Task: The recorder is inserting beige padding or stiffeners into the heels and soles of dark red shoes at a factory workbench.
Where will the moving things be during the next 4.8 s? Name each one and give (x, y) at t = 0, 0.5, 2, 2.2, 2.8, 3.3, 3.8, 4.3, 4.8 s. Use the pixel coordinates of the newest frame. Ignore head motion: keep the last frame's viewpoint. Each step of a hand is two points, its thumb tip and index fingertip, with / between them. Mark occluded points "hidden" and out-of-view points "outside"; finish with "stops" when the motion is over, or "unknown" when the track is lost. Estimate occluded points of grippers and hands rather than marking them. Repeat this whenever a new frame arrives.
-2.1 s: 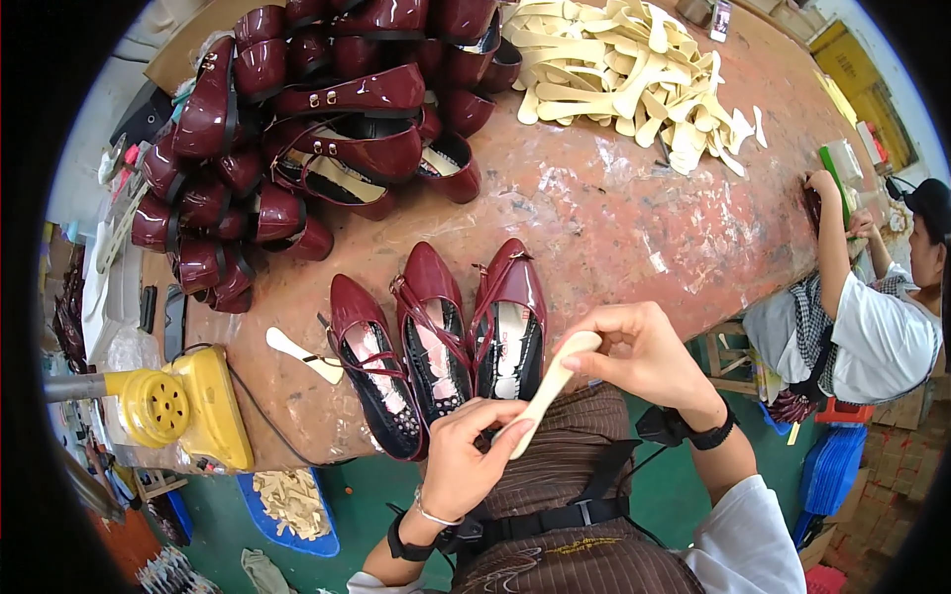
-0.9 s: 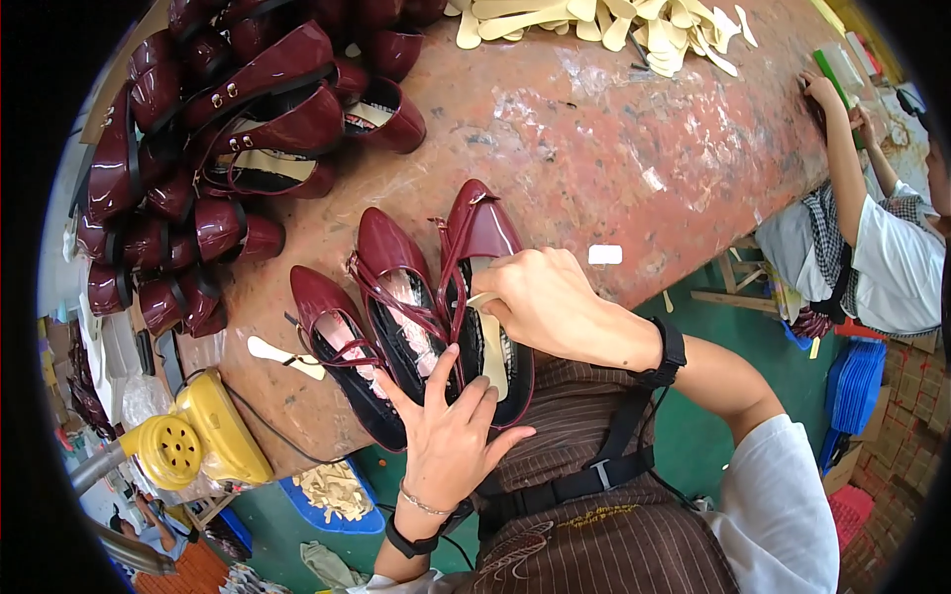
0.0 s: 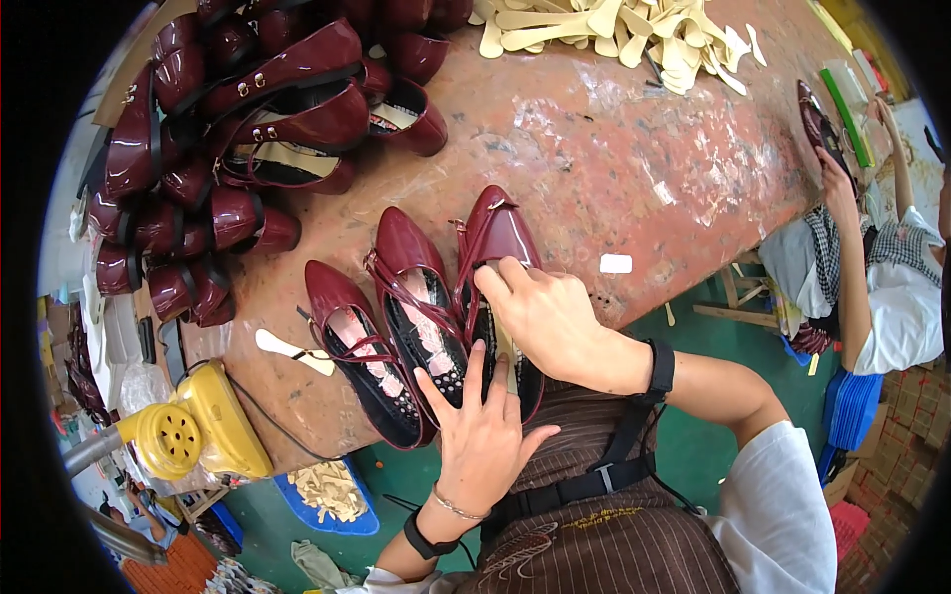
beige insole pad: (505, 350) (495, 292) (505, 379) stops
beige insole pad: hidden hidden (589, 137) (592, 145) (450, 227) (436, 382) (436, 351) stops
left hand: (554, 428)/(506, 388) (551, 431)/(501, 382) (527, 431)/(508, 426) (533, 439)/(516, 435) (492, 423)/(473, 414) (405, 420)/(399, 414) (421, 412)/(410, 403) (501, 430)/(459, 398) (499, 428)/(463, 405)
right hand: (507, 310)/(499, 288) (512, 335)/(510, 316) (602, 131)/(595, 122) (596, 130)/(595, 126) (557, 208)/(542, 193) (441, 377)/(400, 346) (435, 310)/(419, 299) (435, 316)/(424, 310) (439, 313)/(417, 303)

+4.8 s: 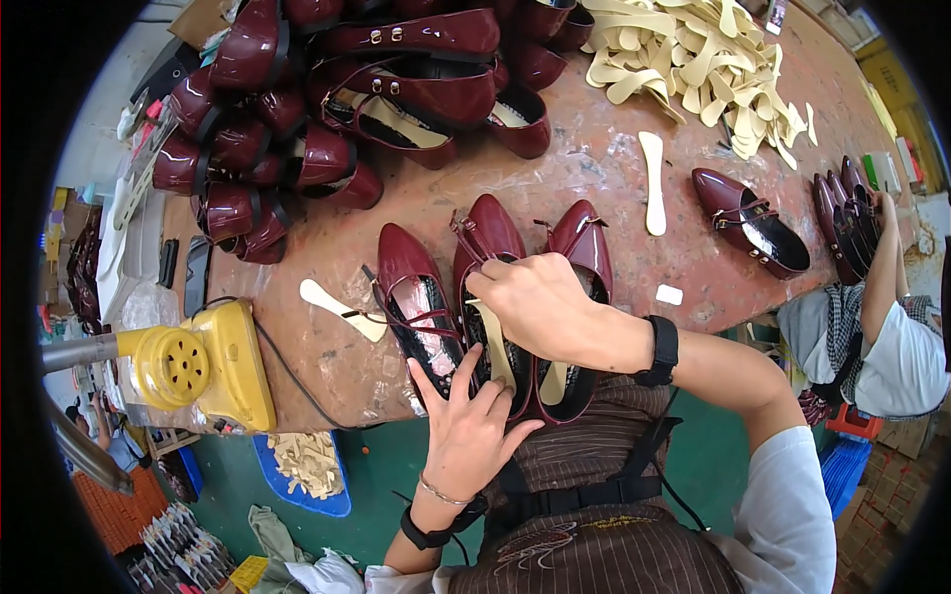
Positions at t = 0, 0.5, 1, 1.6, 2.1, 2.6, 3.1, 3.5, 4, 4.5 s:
beige insole pad: (495, 345) (492, 334) (498, 337) (461, 392) stops
beige insole pad: (654, 183) (654, 183) (654, 183) (654, 183) (648, 180) (480, 351) (427, 382) (426, 374) (436, 371) (445, 373)
left hand: (537, 424)/(505, 396) (550, 428)/(509, 391) (559, 425)/(508, 391) (536, 415)/(509, 399) (539, 423)/(525, 417) (507, 389)/(496, 384) (458, 409)/(445, 406) (468, 423)/(443, 414) (498, 426)/(467, 411) (499, 422)/(469, 418)
right hand: (507, 303)/(488, 289) (497, 299)/(484, 280) (498, 309)/(496, 302) (657, 177)/(669, 178) (653, 181)/(663, 181) (501, 360)/(484, 341) (435, 352)/(429, 339) (437, 331)/(427, 318) (441, 341)/(435, 334) (453, 342)/(443, 332)

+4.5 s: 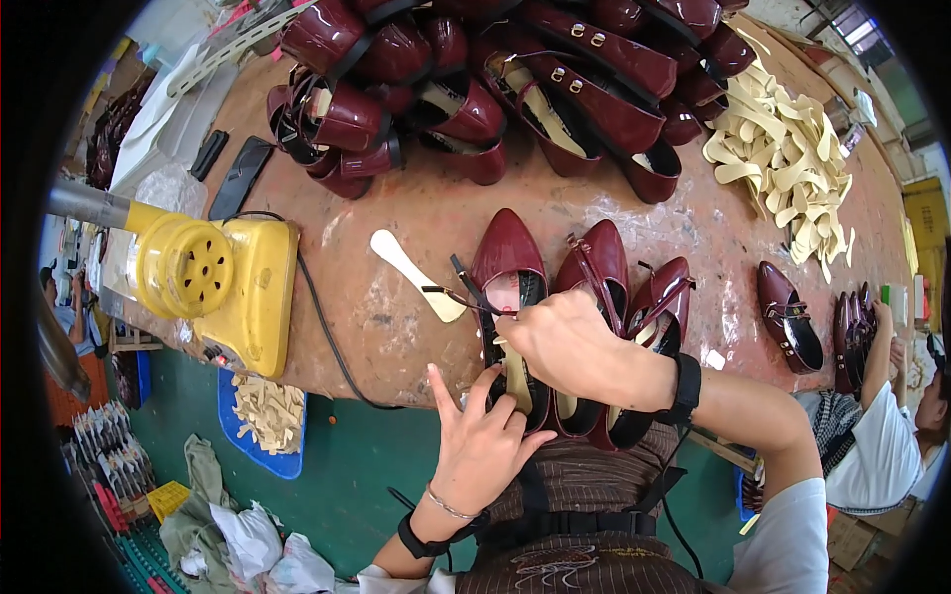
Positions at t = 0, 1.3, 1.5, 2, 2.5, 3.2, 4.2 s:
beige insole pad: (516, 374) (515, 362) (487, 339) stops
left hand: (546, 435)/(515, 425) (553, 443)/(523, 418) (546, 444)/(519, 417) (554, 461)/(549, 419) (601, 471)/(601, 428) (685, 495)/(685, 448) (581, 383)/(578, 366)
right hand: (528, 346)/(522, 333) (530, 335)/(528, 326) (567, 308)/(562, 296) (701, 327)/(698, 319) (699, 326)/(697, 320) (698, 328)/(696, 321) (796, 339)/(810, 326)

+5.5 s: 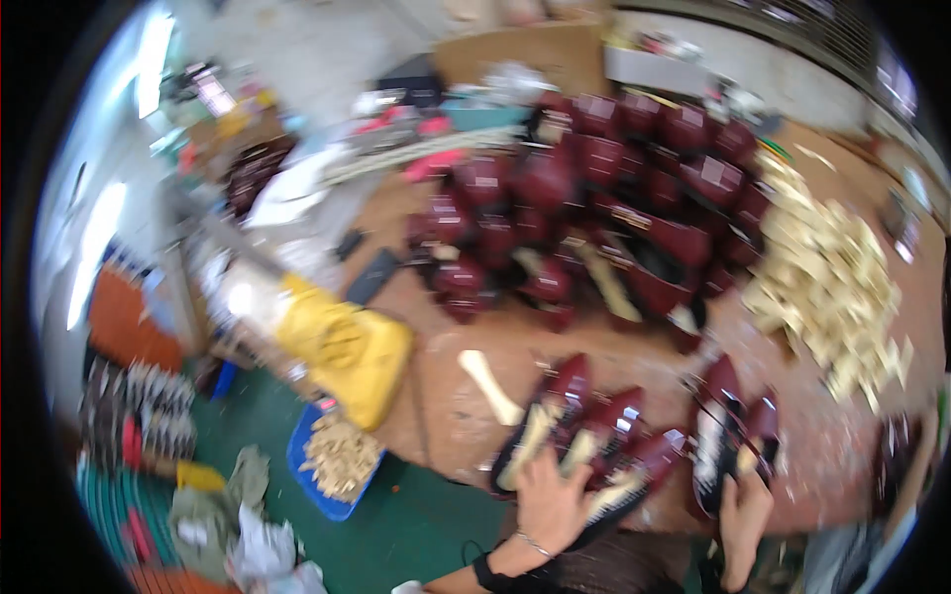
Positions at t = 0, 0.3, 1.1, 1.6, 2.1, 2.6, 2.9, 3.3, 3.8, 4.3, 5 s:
bunch of three dark red shoes: (587, 450) (587, 450) (587, 450) (587, 450) (587, 450) (587, 450) (587, 450) (587, 450) (587, 450) (546, 442) (592, 118)
pair of dark red shoes: (736, 438) (734, 423) (731, 410) (731, 409) (730, 410) (730, 411) (729, 411) (729, 422) (728, 435) stops
left hand: (590, 491)/(584, 468) (608, 487)/(595, 462) (611, 487)/(596, 458) (611, 485)/(596, 457) (612, 487)/(595, 459) (611, 486)/(598, 457) (612, 486)/(598, 456) (613, 487)/(601, 457) (595, 484)/(593, 454) (541, 460)/(539, 434) (600, 100)/(593, 95)
right hand: (732, 482)/(737, 485) (732, 463)/(741, 459) (734, 457)/(746, 453) stops

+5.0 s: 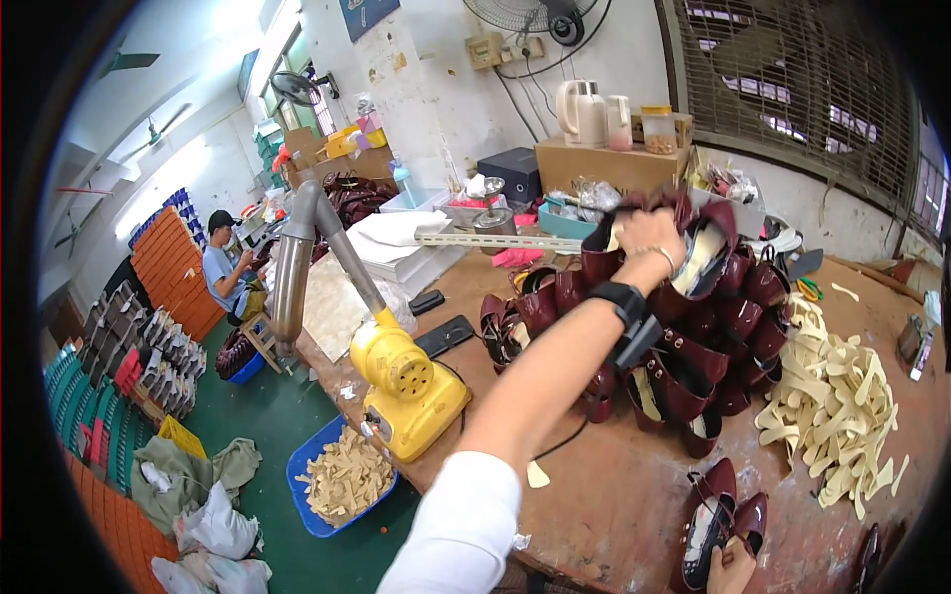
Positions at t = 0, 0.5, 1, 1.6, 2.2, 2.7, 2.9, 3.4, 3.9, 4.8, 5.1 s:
bunch of three dark red shoes: (661, 245) (662, 262) (667, 272) stops
pair of dark red shoes: (724, 527) (720, 532) (669, 531) (631, 524) stops
beige insole pad: hidden hidden hidden hidden (737, 505) (731, 570) (742, 578) (769, 568) (758, 575) (649, 575) (649, 576)
left hand: (671, 231)/(666, 226) (673, 257)/(639, 244) (662, 351)/(660, 301) outside/(607, 587) (591, 593)/(597, 575) outside/(672, 556) outside/(676, 582) outside/(661, 577) outside/(664, 578) (605, 564)/(598, 562) (595, 580)/(590, 575)
right hand: (717, 546)/(727, 548) (711, 551)/(721, 552) (647, 561)/(655, 553) (771, 441)/(771, 435) (726, 520)/(740, 509) (718, 570)/(722, 572) (734, 573)/(736, 577) (760, 570)/(753, 574) (753, 581)/(746, 581) (677, 586)/(681, 571) (681, 578)/(687, 562)

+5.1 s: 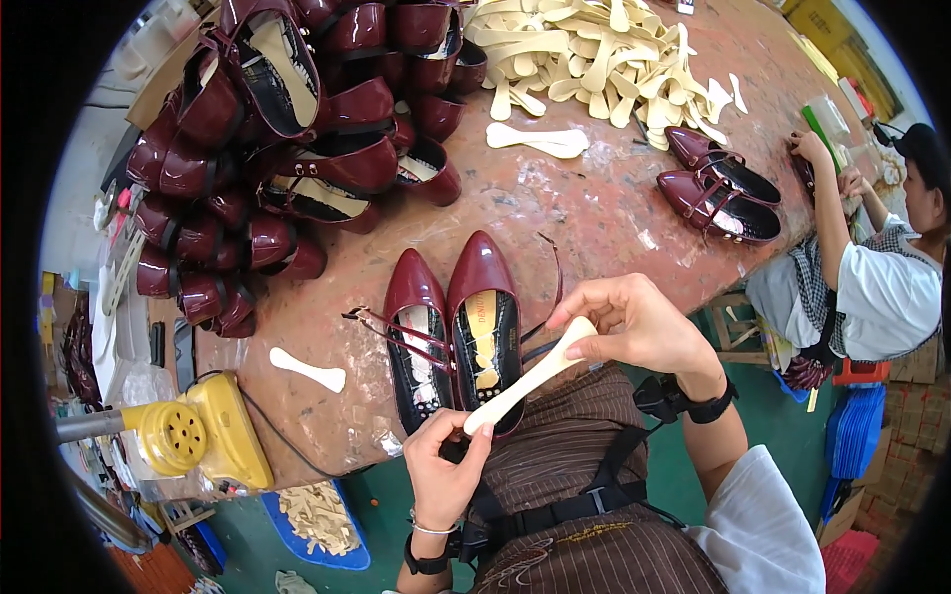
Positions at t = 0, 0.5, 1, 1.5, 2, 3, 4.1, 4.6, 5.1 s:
beige insole pad: (532, 379) (517, 374) (489, 364) (484, 360) (482, 353) (486, 366) (482, 357) stops
beige insole pad: (536, 140) (536, 140) (536, 140) (536, 140) (536, 140) (536, 140) (513, 126) (444, 371) (417, 379)
left hand: (488, 428)/(478, 428) (482, 447)/(490, 440) (483, 429)/(490, 420) (484, 421)/(482, 423) (485, 418)/(480, 419) (536, 442)/(490, 439) (457, 417)/(451, 410) (425, 392)/(417, 373) (380, 406)/(375, 396)
right hand: (568, 355)/(554, 333) (542, 319)/(536, 313) (491, 319)/(486, 307) (491, 322)/(490, 314) (496, 324)/(489, 316) (496, 333)/(495, 324) (533, 141)/(530, 140) (476, 385)/(471, 371) (489, 366)/(495, 368)

